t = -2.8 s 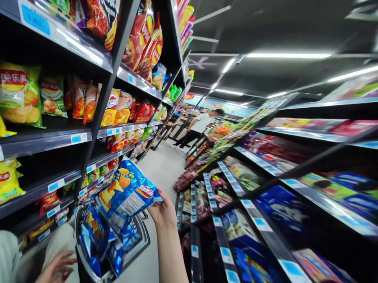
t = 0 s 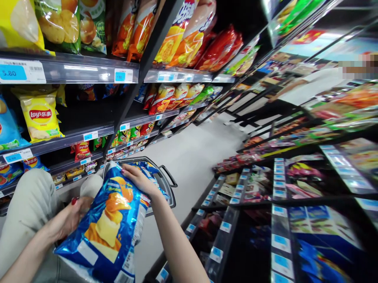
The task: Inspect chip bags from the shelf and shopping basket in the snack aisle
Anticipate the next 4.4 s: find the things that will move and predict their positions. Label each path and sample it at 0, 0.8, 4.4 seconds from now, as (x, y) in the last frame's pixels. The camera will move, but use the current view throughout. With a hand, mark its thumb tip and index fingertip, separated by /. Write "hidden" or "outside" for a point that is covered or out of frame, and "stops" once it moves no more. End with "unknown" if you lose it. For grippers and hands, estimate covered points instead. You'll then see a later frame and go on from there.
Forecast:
blue chip bag: (109, 224) (97, 203) (87, 191)
left hand: (78, 200)/(91, 205) (91, 204)/(86, 186) (80, 195)/(79, 183)
right hand: (120, 170)/(127, 176) (125, 189)/(114, 187) (117, 202)/(101, 193)

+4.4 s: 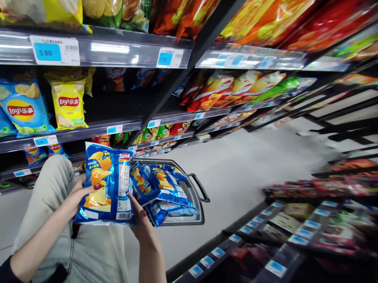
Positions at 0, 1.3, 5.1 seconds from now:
blue chip bag: (106, 186) (101, 199) hidden
left hand: (100, 188)/(99, 176) (88, 190)/(89, 179) unknown
right hand: (140, 206)/(121, 191) (134, 211)/(117, 192) unknown

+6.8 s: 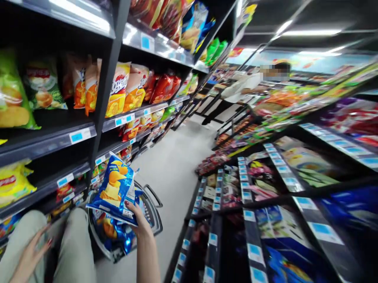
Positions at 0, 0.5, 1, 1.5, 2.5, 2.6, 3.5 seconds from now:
blue chip bag: (116, 189) (64, 281) (65, 277) (66, 259) (66, 268) (65, 267) (65, 275)
left hand: (59, 233)/(64, 221) outside/(62, 231) (63, 258)/(71, 242) (58, 261)/(63, 227) outside/(57, 263) outside/(57, 271) outside/(54, 269)
right hand: (126, 201)/(121, 195) outside/(83, 260) (80, 276)/(79, 251) (80, 280)/(90, 240) (80, 269)/(83, 242) (81, 261)/(81, 244) (95, 254)/(88, 239)

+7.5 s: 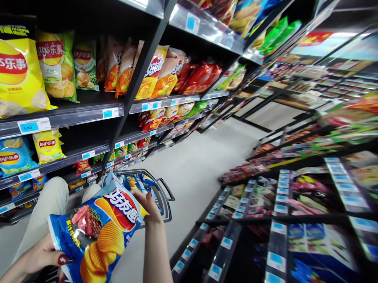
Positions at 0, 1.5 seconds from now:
blue chip bag: (99, 230) (92, 219)
left hand: (67, 256)/(71, 270) (78, 221)/(74, 235)
right hand: (145, 191)/(127, 195) (106, 188)/(108, 192)

